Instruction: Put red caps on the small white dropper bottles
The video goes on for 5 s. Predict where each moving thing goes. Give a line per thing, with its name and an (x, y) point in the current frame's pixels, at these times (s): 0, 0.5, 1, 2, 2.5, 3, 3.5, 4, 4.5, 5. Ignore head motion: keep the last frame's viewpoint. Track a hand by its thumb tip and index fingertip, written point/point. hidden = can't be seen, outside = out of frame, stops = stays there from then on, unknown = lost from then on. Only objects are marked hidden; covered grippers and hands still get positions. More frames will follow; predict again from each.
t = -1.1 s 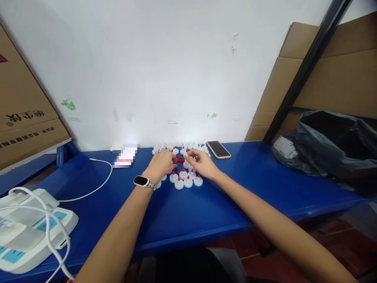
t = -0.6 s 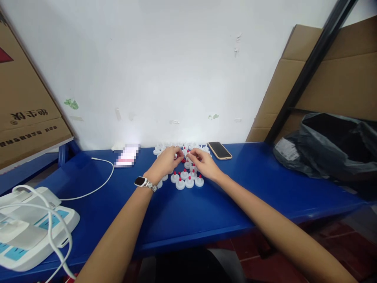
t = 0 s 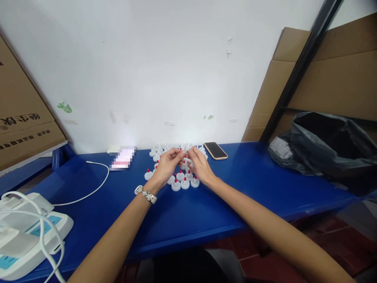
small white dropper bottle top: (188, 160) (192, 161) (181, 153) hidden hidden hidden hidden hidden hidden hidden
small white dropper bottle top: hidden hidden hidden hidden hidden hidden hidden (162, 153) (180, 153) (179, 155)
left hand: (186, 152)/(185, 156) (190, 158)/(189, 160) (180, 150)/(181, 150) (170, 158)/(170, 162) (170, 163)/(171, 164) (163, 158)/(163, 161) (154, 156)/(156, 158) (156, 157)/(158, 159) (175, 172)/(176, 173) (175, 167)/(176, 169)
right hand: (190, 150)/(190, 158) (193, 148)/(192, 156) (182, 149)/(184, 152) (179, 151)/(179, 153) (177, 161)/(177, 163) (179, 165)/(179, 167) (166, 154)/(168, 156) (163, 152)/(164, 152) (180, 153)/(178, 154) (182, 150)/(179, 156)

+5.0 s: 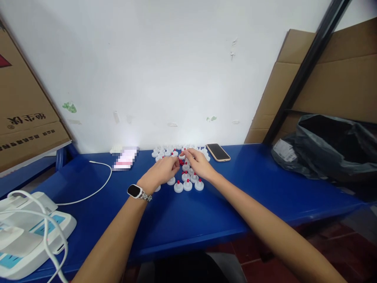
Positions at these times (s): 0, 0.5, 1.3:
small red cap: (178, 161) (183, 152) (185, 152)
left hand: (178, 168)/(179, 170) (185, 154)/(184, 155) (187, 152)/(185, 153)

